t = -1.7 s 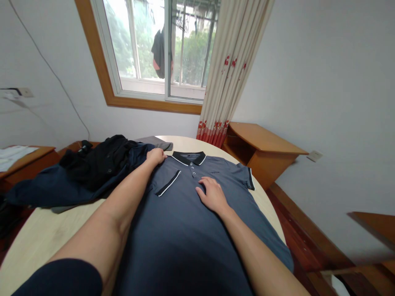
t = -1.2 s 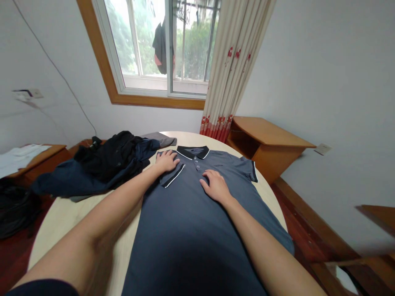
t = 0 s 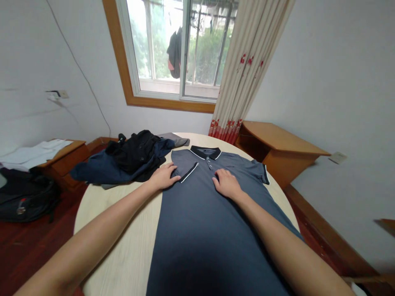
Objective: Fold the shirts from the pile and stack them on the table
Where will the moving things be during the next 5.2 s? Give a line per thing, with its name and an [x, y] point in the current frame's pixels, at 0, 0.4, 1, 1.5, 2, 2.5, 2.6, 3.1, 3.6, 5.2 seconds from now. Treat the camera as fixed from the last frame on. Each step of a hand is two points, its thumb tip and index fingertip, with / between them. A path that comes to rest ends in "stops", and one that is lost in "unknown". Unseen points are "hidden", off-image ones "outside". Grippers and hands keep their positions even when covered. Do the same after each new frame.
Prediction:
blue-gray polo shirt with black collar: [209, 202] [205, 199] [204, 195] [206, 198] [208, 197] [208, 195] [208, 195] [207, 196] [207, 196] [209, 199]
left hand: [180, 177]/[177, 167] [175, 174]/[176, 171] [168, 171]/[173, 172] [168, 171]/[169, 175] [182, 158]/[178, 157] [182, 157]/[177, 151] [183, 158]/[177, 152] [184, 161]/[179, 155] [190, 164]/[185, 157] [184, 169]/[179, 162]
right hand: [214, 178]/[215, 176] [196, 164]/[197, 162] [193, 164]/[191, 161] [192, 164]/[189, 161] [190, 164]/[188, 162] [190, 163]/[188, 162] [190, 163]/[188, 162] [190, 164]/[188, 163] [190, 164]/[188, 163] [259, 161]/[262, 162]

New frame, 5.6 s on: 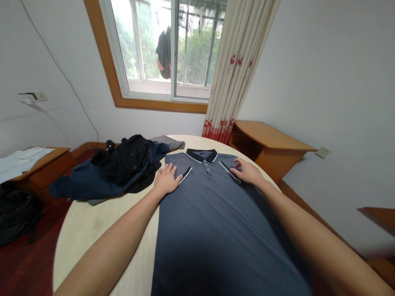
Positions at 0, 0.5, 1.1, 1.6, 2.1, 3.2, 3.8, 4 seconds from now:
left hand: [181, 175]/[176, 167] [182, 175]/[176, 167] [182, 175]/[176, 167] [182, 175]/[176, 167] [182, 175]/[177, 167] [197, 184]/[194, 174] [181, 209]/[179, 193] [174, 202]/[173, 193]
right hand: [232, 169]/[234, 163] [237, 163]/[237, 163] [225, 162]/[229, 163] [225, 161]/[225, 163] [221, 163]/[226, 160] [205, 174]/[207, 166] [237, 192]/[239, 184] [216, 211]/[214, 196]

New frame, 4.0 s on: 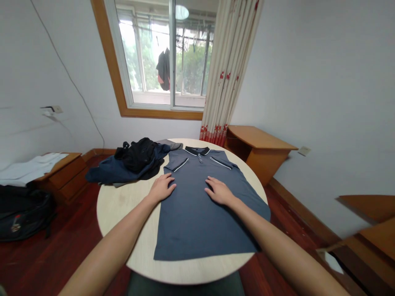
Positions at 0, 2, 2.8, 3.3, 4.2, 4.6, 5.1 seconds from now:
blue-gray polo shirt with black collar: [203, 191] [205, 195] [205, 196] [206, 194] [208, 192] [211, 191] [215, 190]
left hand: [175, 184]/[175, 179] [194, 160]/[192, 160] [189, 154]/[186, 150] [193, 156]/[190, 153] [195, 196]/[191, 192] [197, 221]/[197, 213] [203, 263]/[202, 240]
right hand: [206, 188]/[205, 180] [200, 173]/[198, 176] [194, 178]/[192, 175] [194, 179]/[192, 176] [198, 175]/[197, 176] [199, 187]/[197, 185] [201, 207]/[201, 203]

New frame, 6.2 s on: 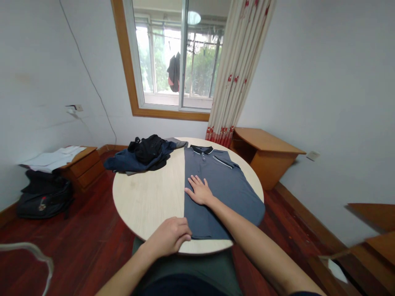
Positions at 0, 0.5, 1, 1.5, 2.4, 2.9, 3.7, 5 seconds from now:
blue-gray polo shirt with black collar: [214, 186] [212, 189] [206, 197] [202, 197] [202, 194] stops
left hand: [190, 235]/[190, 240] [182, 242]/[181, 251] [178, 255]/[178, 254] [186, 174]/[184, 167] [181, 171]/[179, 165] stops
right hand: [185, 188]/[188, 178] [180, 191]/[183, 181] [201, 169]/[204, 164] [193, 163]/[196, 159] [220, 159]/[223, 159] [220, 161]/[222, 161] [210, 160]/[212, 161] [218, 160]/[224, 159]

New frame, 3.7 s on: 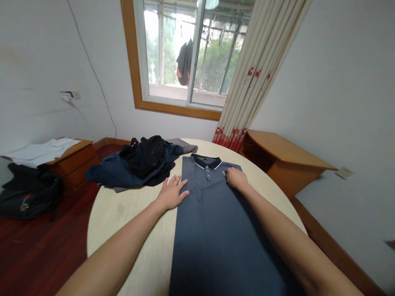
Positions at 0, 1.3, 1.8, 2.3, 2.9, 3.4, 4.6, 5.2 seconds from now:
blue-gray polo shirt with black collar: [214, 219] [213, 218] [212, 217] [211, 217] [208, 212] [205, 206] [214, 217] [208, 210]
right hand: [226, 175]/[227, 175] [235, 174]/[242, 172] unknown

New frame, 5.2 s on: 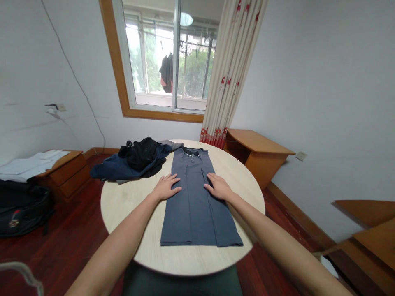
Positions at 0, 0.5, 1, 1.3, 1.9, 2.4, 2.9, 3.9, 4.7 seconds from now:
right hand: [205, 185]/[206, 177] [209, 204]/[209, 191] [205, 192]/[206, 182] [201, 166]/[204, 161] [196, 156]/[201, 152] [204, 154]/[205, 153] [211, 168]/[209, 165] [217, 194]/[208, 185] [221, 174]/[220, 178]

